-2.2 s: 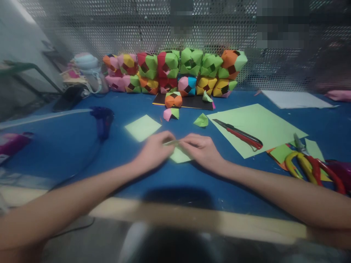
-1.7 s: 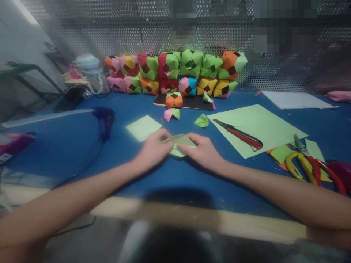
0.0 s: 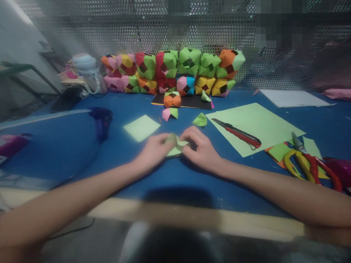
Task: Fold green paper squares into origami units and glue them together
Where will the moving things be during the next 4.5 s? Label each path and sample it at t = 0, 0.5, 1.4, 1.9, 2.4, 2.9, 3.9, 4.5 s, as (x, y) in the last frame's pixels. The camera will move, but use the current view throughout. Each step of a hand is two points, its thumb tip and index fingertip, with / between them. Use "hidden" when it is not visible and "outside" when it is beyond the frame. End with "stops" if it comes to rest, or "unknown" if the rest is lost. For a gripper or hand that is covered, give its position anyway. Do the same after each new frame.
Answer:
left hand: (177, 141)/(177, 146) (174, 135)/(176, 146) (177, 136)/(176, 142) (176, 142)/(177, 139) (178, 141)/(177, 141) (175, 140)/(171, 137) (177, 139)/(175, 141) (176, 138)/(175, 143)
right hand: (184, 144)/(182, 145) (186, 143)/(178, 144) (180, 142)/(180, 138) (184, 138)/(184, 139) (183, 139)/(185, 141) (184, 136)/(184, 132) (180, 138)/(178, 138) (180, 139)/(180, 143)

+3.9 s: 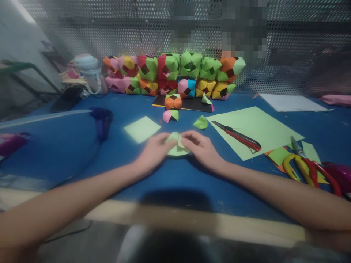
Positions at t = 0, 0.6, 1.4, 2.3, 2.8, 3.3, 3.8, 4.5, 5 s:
pale green folded paper unit: (177, 145) (176, 147) (176, 147) (175, 146) (176, 146) (177, 146) (177, 147) (180, 154) (176, 148)
left hand: (178, 141)/(176, 143) (177, 140)/(176, 145) (175, 144)/(173, 149) (176, 143)/(175, 147) (175, 143)/(175, 147) (177, 143)/(178, 146) (181, 143)/(179, 144) (184, 146)/(176, 155) (177, 141)/(176, 145)
right hand: (181, 140)/(179, 140) (181, 141)/(181, 145) (182, 141)/(181, 146) (181, 142)/(183, 148) (181, 140)/(184, 148) (183, 139)/(186, 148) (183, 141)/(186, 149) (182, 142)/(181, 147) (181, 143)/(182, 148)

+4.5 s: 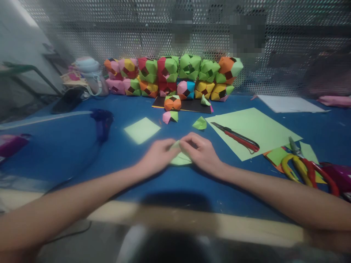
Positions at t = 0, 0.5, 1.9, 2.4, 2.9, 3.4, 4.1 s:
pale green folded paper unit: (179, 155) (175, 149) (174, 149) (174, 150) (176, 152) (175, 145) (174, 150)
left hand: (183, 147)/(176, 156) (176, 142)/(175, 146) (173, 137)/(172, 147) (172, 136)/(176, 137) (177, 143)/(177, 143) (175, 141)/(173, 145) (172, 149)/(174, 148)
right hand: (181, 143)/(180, 147) (180, 143)/(182, 149) (181, 145)/(187, 153) (180, 145)/(188, 153) (179, 144)/(180, 149) (181, 141)/(180, 144) (180, 148)/(186, 153)

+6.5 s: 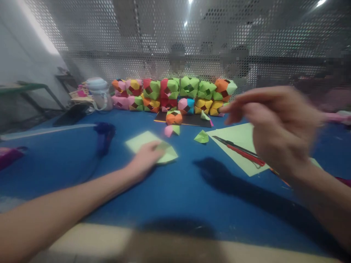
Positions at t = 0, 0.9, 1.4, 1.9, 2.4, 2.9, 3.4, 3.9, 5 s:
pale green folded paper unit: (167, 153) (169, 154) (164, 157) (170, 159) (164, 160) (164, 164) (165, 161) (165, 160) (161, 146)
bright green origami unit: (202, 137) (197, 140) (168, 148) (169, 149) (166, 150) (163, 152) (164, 149) (165, 149) (183, 138)
left hand: (168, 153)/(167, 153) (171, 152)/(170, 152) (170, 151)/(172, 148) (172, 160)/(172, 147) (169, 153)/(165, 151) (166, 155)/(162, 156) (169, 152)/(167, 149) (167, 152)/(168, 149) (162, 152)/(166, 141)
right hand: (235, 109)/(226, 105) (196, 139)/(197, 142) (170, 146)/(175, 149) (174, 146)/(179, 148) (169, 150)/(170, 147) (168, 152)/(169, 154) (167, 151)/(170, 150) (171, 150)/(172, 155) (191, 137)/(190, 136)

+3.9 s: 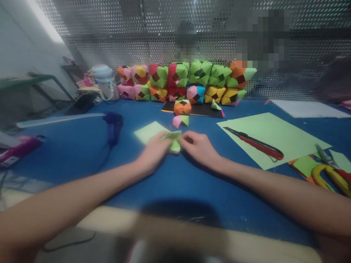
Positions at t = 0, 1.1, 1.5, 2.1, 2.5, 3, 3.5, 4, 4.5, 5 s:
pale green folded paper unit: (174, 150) (170, 136) (177, 147) (182, 160) (177, 154) (173, 107) (163, 105) (166, 105) stops
pale green paper square: (150, 132) (150, 132) (150, 132) (150, 132) (150, 132) (150, 132) (154, 133) (151, 133) (151, 132) (149, 119)
bright green origami unit: (174, 139) (192, 127) (189, 137) stops
left hand: (176, 142)/(176, 139) (171, 142)/(175, 131) (172, 147)/(177, 136) (184, 151)/(184, 146) (181, 147)/(180, 143) (153, 120)/(153, 115) (152, 134)/(150, 129) (151, 133)/(152, 129) (150, 130)/(152, 128) (143, 110)/(145, 116)
right hand: (180, 140)/(180, 145) (200, 127)/(199, 126) (186, 132)/(187, 137) (184, 150)/(188, 158) (185, 146)/(184, 150) (182, 106)/(179, 109) (168, 107)/(168, 110) (161, 141)/(165, 140) (158, 141)/(160, 142) (167, 120)/(162, 121)

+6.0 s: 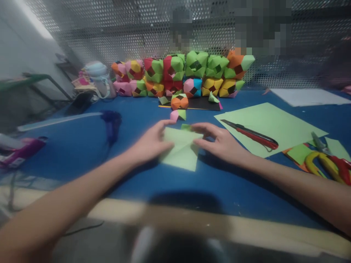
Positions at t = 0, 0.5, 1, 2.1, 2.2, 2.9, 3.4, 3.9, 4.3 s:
pale green paper square: (182, 148) (187, 144) (184, 143) (189, 154) (189, 155) (189, 162) (190, 162) (185, 147) (186, 149)
left hand: (175, 146)/(176, 125) (178, 143)/(177, 130) (168, 135)/(173, 128) (175, 150)/(179, 136) (175, 150)/(179, 137) (170, 154)/(181, 155) (171, 158)/(174, 158) (174, 143)/(175, 144) (175, 141)/(173, 141)
right hand: (195, 140)/(190, 129) (195, 140)/(193, 136) (202, 148)/(197, 151) (196, 151)/(192, 146) (197, 151)/(192, 149) (198, 155)/(190, 158) (211, 154)/(212, 162) (193, 142)/(193, 125) (196, 143)/(194, 128)

